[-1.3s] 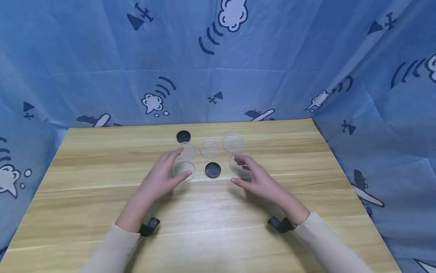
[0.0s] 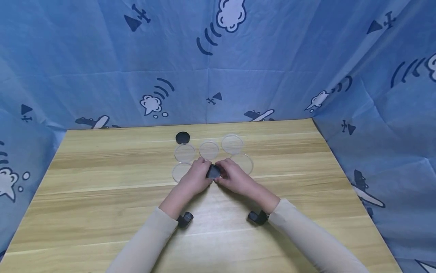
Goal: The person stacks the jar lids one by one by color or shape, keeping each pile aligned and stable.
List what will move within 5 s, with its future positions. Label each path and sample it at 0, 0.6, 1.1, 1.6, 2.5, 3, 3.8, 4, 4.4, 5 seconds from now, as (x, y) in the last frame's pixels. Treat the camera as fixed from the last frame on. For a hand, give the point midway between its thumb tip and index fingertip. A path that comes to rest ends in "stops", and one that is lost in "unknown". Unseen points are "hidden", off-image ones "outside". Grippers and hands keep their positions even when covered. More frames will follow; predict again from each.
black jar lid: (213, 171) (212, 174) (199, 183) (186, 193) (181, 196) stops
left hand: (219, 173) (218, 174) (206, 182) (193, 194) (189, 197) (188, 197) (173, 167) (169, 152) (176, 139) (181, 136)
right hand: (223, 172) (221, 174) (210, 183) (196, 194) (191, 196) stops

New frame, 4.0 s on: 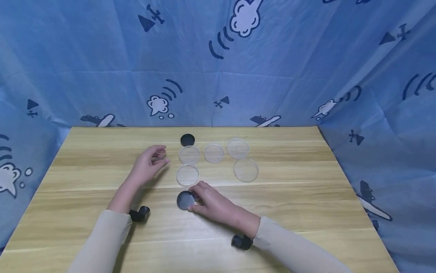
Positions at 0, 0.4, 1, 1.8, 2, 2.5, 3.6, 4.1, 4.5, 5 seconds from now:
black jar lid: (187, 140) (187, 140) (187, 140) (187, 140) (187, 140) (187, 140) (183, 139) (181, 159) (179, 183) (182, 195)
left hand: (175, 154) (181, 141) (187, 138) (193, 138) (193, 138) (193, 139) (189, 139) (187, 160) (186, 183) (188, 195)

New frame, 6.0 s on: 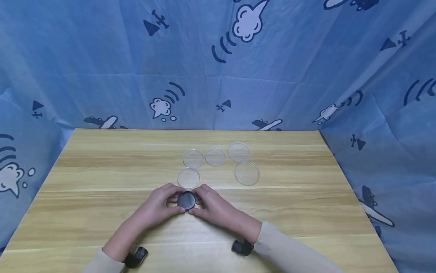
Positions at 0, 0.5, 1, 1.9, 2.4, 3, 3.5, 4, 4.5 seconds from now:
right hand: (197, 203) (198, 203) (197, 203) (197, 203) (198, 204) (207, 198) (208, 182) (203, 179) (200, 179)

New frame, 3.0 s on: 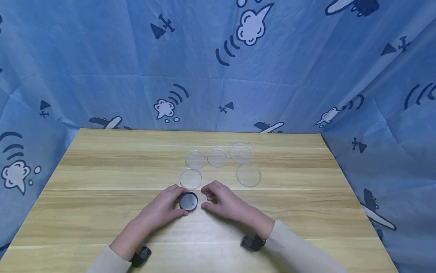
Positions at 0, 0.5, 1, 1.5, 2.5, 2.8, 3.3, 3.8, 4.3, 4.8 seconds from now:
clear plastic lid: (191, 179) (191, 179) (191, 179) (191, 179) (191, 178) (191, 178) (192, 179) (203, 184) (213, 195) (216, 202)
right hand: (209, 198) (210, 183) (205, 180) (203, 179) (203, 179) (202, 178) (204, 178) (215, 184) (225, 195) (227, 202)

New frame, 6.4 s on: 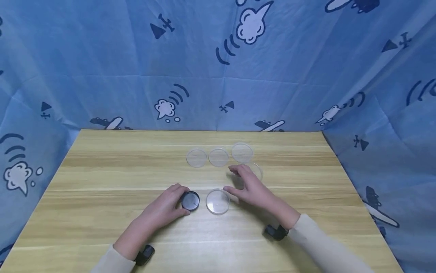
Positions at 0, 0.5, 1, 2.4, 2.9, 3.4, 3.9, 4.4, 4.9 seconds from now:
clear plastic lid: (219, 157) (219, 157) (219, 157) (220, 167) (219, 180) (219, 195) stops
right hand: (234, 178) (234, 159) (229, 154) (227, 165) (226, 178) (225, 194) (224, 199) stops

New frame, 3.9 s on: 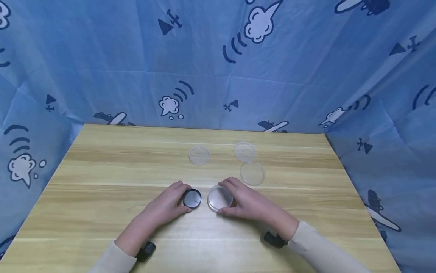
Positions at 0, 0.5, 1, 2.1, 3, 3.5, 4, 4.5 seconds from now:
right hand: (226, 197) (226, 198) (226, 198) (221, 161) (214, 153) (211, 154) stops

